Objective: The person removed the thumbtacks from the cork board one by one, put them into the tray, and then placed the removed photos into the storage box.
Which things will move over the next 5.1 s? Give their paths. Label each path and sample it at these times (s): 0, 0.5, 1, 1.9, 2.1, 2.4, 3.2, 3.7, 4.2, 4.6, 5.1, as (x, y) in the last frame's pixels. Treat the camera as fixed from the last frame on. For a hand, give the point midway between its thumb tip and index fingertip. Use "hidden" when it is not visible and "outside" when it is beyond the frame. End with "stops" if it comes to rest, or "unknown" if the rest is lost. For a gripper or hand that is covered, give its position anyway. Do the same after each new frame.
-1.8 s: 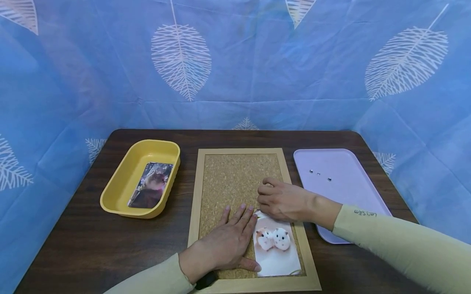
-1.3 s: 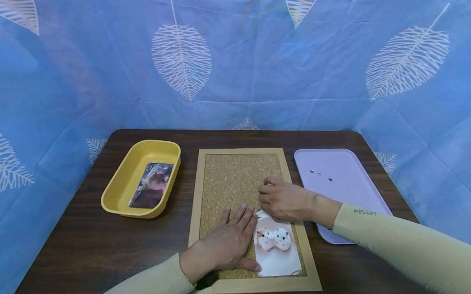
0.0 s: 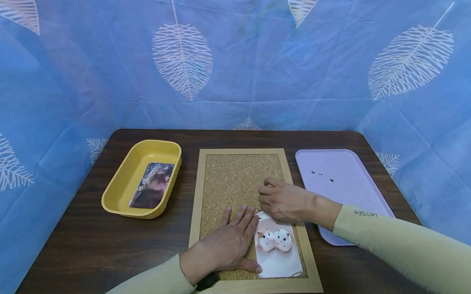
right hand: (272, 209) (272, 211) (273, 210) (274, 211) (274, 210) (274, 210) (274, 208) (284, 197) (319, 180) (324, 180) (323, 178)

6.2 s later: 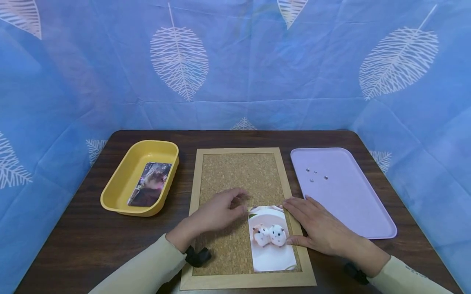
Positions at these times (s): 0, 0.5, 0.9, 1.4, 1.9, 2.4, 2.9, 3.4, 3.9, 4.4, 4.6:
photo of two white hamsters: (272, 238) (272, 238) (272, 238) (272, 238) (272, 236) (270, 236) (261, 226) (243, 200) (218, 182) (176, 170) (154, 162)
left hand: (253, 201) (247, 191) (247, 191) (249, 190) (254, 193) (260, 207) (254, 200) (235, 184) (211, 168) (170, 155) (149, 147)

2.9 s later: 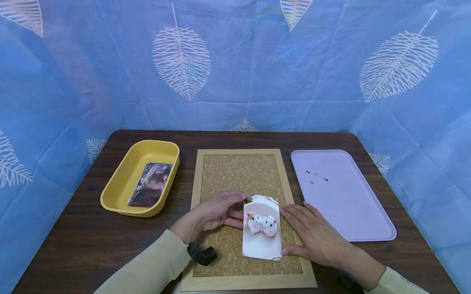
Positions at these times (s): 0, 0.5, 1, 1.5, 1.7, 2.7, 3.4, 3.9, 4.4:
photo of two white hamsters: (262, 227) (245, 201) (220, 183) (177, 170) (156, 162) (138, 169) (145, 179) (148, 183) hidden
left hand: (255, 201) (236, 185) (212, 169) (172, 155) (150, 147) (139, 154) (148, 164) (150, 169) unknown

